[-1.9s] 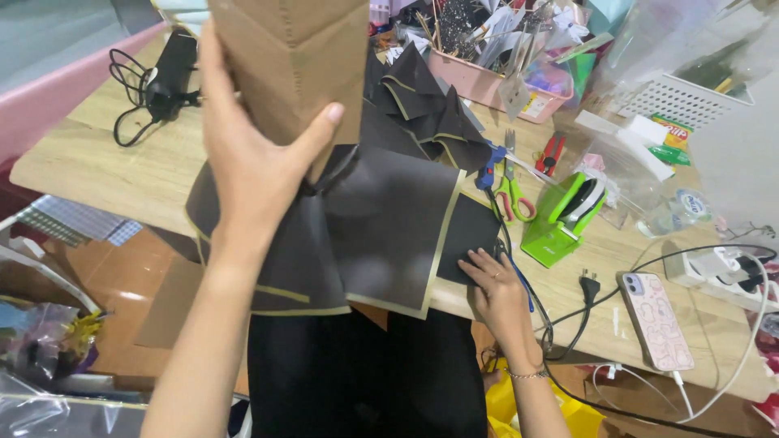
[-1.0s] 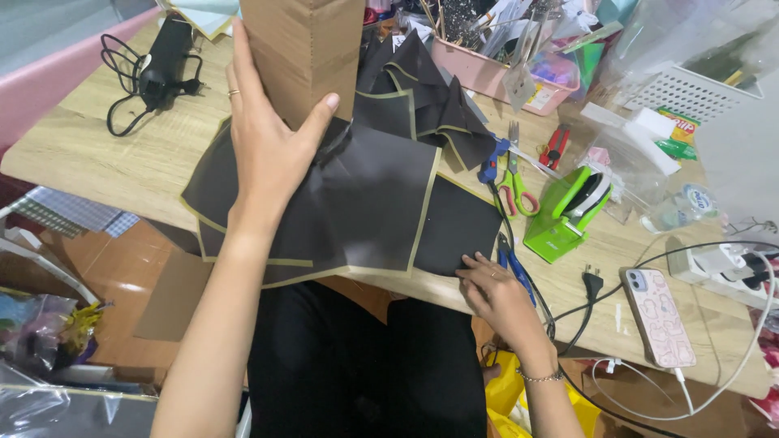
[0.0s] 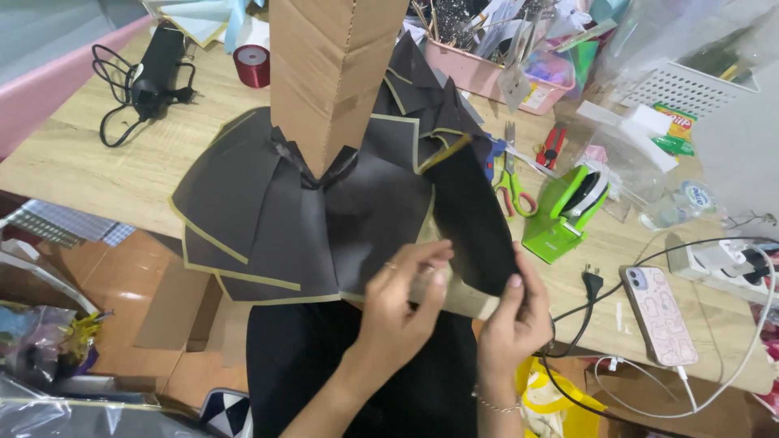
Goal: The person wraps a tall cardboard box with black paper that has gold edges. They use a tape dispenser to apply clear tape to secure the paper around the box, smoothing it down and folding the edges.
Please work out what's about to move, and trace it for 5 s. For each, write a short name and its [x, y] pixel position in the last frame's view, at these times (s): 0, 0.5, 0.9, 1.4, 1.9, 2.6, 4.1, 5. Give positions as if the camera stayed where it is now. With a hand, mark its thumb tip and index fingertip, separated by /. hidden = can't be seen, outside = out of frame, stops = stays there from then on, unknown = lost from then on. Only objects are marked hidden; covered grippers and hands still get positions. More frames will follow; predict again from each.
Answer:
black gold-edged paper sheet: [472, 219] [489, 263] [489, 240] [488, 248] [486, 247] [485, 250] [493, 344] [343, 273]
stack of black gold-edged paper sheets: [472, 219] [489, 263] [489, 240] [488, 248] [487, 247] [485, 250] [478, 241] [488, 254]
left hand: [440, 274]/[449, 246] [463, 277]/[445, 298] [454, 279]/[477, 278] [441, 313]/[449, 301] [453, 317]/[456, 312] [454, 323]/[454, 318] [458, 367]/[446, 365] [309, 360]/[323, 319]
right hand: [518, 279]/[523, 256] [455, 315]/[458, 291] [471, 297]/[460, 279] [474, 308]/[464, 283] [468, 313]/[464, 277] [451, 318]/[460, 279] [491, 301]/[498, 263] [395, 260]/[388, 236]

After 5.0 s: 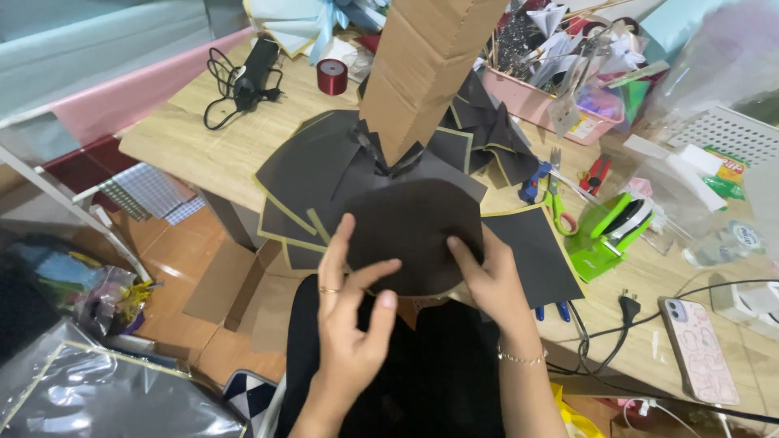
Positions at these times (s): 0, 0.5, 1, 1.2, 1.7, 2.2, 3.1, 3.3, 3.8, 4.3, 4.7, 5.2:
black gold-edged paper sheet: [411, 237] [373, 223] [373, 222] [370, 219] [360, 225] [360, 213] [357, 215] [359, 215] [355, 223] [356, 221] stops
left hand: [387, 289]/[398, 263] [346, 252]/[360, 228] [405, 204]/[384, 161] [397, 206]/[376, 163] [397, 202]/[393, 158] [396, 197]/[395, 161] [406, 171]/[366, 134] [407, 173]/[361, 135] [403, 183]/[381, 149] [400, 183]/[372, 151] [411, 189]/[363, 145] [414, 202]/[362, 149]
right hand: [452, 238]/[445, 220] [413, 209]/[413, 204] [403, 203]/[403, 194] [402, 200]/[405, 194] [413, 192]/[405, 193] [377, 158]/[462, 71] [385, 150]/[445, 95] [383, 151]/[445, 96] [383, 152]/[441, 96] stops

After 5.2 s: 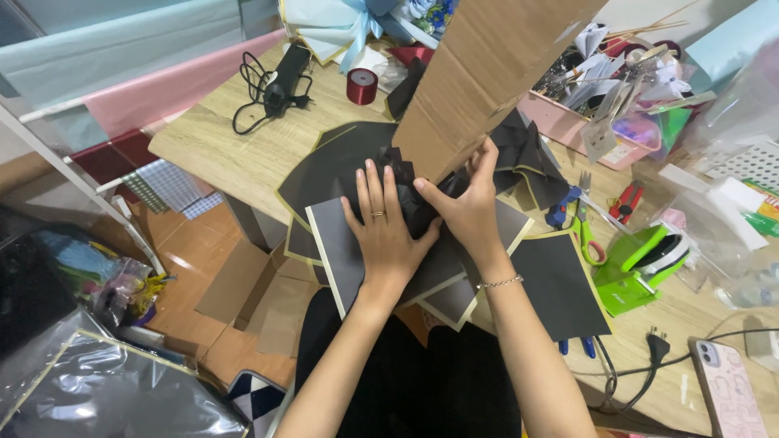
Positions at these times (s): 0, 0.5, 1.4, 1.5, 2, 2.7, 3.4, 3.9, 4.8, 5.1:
black gold-edged paper sheet: [383, 241] [389, 242] [388, 252] [378, 250] [400, 243] [396, 244] [393, 234] [394, 236] [403, 236] [402, 237]
left hand: [437, 225]/[388, 170] [432, 255]/[378, 200] [455, 331]/[381, 254] [462, 351]/[402, 239] [441, 206]/[383, 148] [445, 199]/[399, 143] [435, 192]/[382, 146] stops
right hand: [410, 180]/[473, 125] [410, 180]/[472, 127] [423, 179]/[467, 135] [425, 179]/[472, 133] [416, 180]/[472, 128] [417, 181]/[472, 130] [411, 179]/[466, 125] [484, 185]/[510, 148] [648, 273]/[682, 272] [664, 268]/[717, 272]

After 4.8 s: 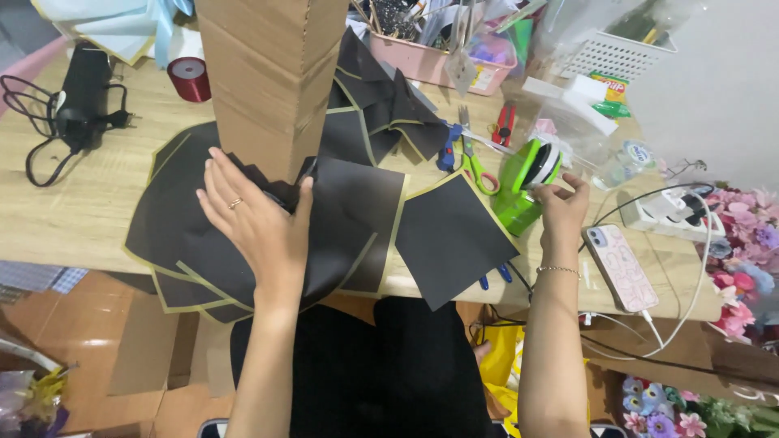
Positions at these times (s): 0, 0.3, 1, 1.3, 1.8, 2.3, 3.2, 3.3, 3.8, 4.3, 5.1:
black gold-edged paper sheet: [282, 243] [282, 245] [276, 248] [276, 246] [275, 243] [275, 245] [268, 255] [270, 252] [266, 243] [256, 248] [259, 248]
strip of clear tape: hidden hidden [509, 242] [515, 232] [523, 216] [517, 227] [367, 224] [331, 222] [251, 189] [236, 181] [248, 174]
left hand: [306, 182]/[214, 150] [307, 184]/[216, 153] [303, 184]/[211, 154] [304, 184]/[212, 153] [307, 182]/[214, 152] [306, 182]/[213, 153] [308, 188]/[215, 139] [309, 187]/[218, 139] [298, 187]/[212, 138] [275, 183]/[179, 152] [268, 179]/[177, 157]
right hand: [534, 187]/[560, 176] [544, 178]/[586, 167] [496, 252]/[528, 232] [522, 228]/[532, 223] [522, 217]/[531, 219] [523, 236]/[525, 234] [368, 231]/[374, 223] [339, 228]/[344, 221] [277, 205]/[256, 189] [268, 189]/[245, 181] [282, 182]/[258, 169]

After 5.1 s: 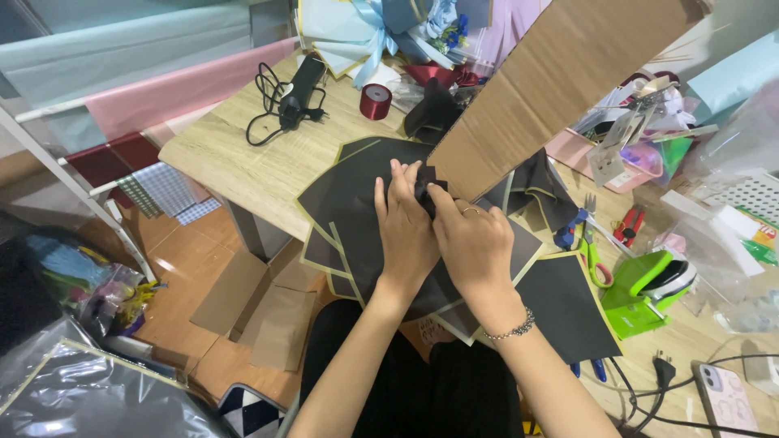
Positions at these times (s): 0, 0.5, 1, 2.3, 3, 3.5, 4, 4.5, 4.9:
strip of clear tape: [425, 192] [427, 192] [429, 193] [441, 202] [448, 215] stops
left hand: [441, 201]/[395, 163] [446, 202]/[419, 178] [447, 204]/[434, 196] [439, 206]/[422, 172] [468, 218]/[424, 171] [467, 218]/[423, 170] stops
right hand: [448, 208]/[435, 191] [449, 210]/[438, 193] [453, 208]/[441, 192] [449, 224]/[461, 211] [463, 242]/[476, 228] [466, 236]/[470, 233] [470, 233]/[497, 194] [468, 223]/[478, 193] [466, 216]/[479, 193]

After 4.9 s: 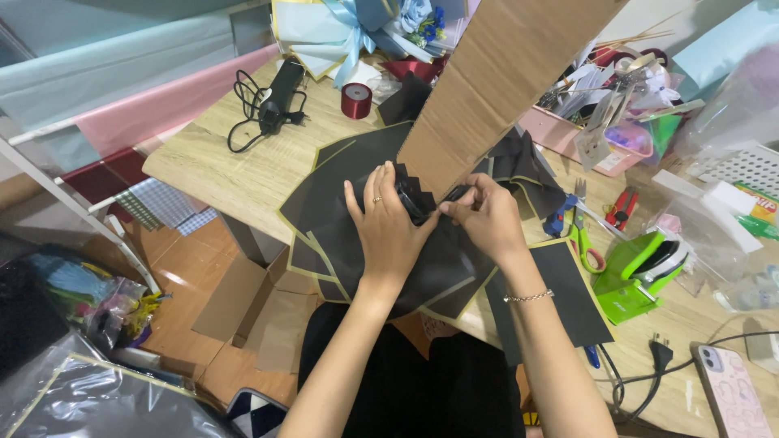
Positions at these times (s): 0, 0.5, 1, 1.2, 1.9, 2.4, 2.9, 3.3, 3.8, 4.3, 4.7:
black gold-edged paper sheet: [389, 253] [392, 259] [398, 260] [400, 260] [417, 265] [416, 264] [414, 262] [411, 260] [408, 261] [404, 261] [401, 261]
strip of clear tape: [426, 212] [428, 213] [439, 207] [440, 207] [442, 205] [443, 204] [441, 202] [435, 202] [434, 203] [427, 208] [427, 208]
left hand: [439, 210]/[390, 169] [442, 212]/[392, 167] [442, 210]/[393, 157] [448, 212]/[392, 154] [478, 198]/[405, 114] [447, 216]/[398, 130] [440, 209]/[403, 129] [435, 212]/[397, 134] [435, 214]/[400, 135] [407, 203]/[384, 139] [388, 195]/[387, 166]
right hand: [444, 209]/[457, 185] [447, 210]/[460, 185] [470, 220]/[472, 201] [473, 217]/[473, 210] [458, 197]/[464, 185] [455, 200]/[461, 193] [468, 202]/[473, 200] [459, 190]/[462, 192] [455, 188]/[465, 182] [459, 203]/[460, 190] [460, 201]/[458, 186]

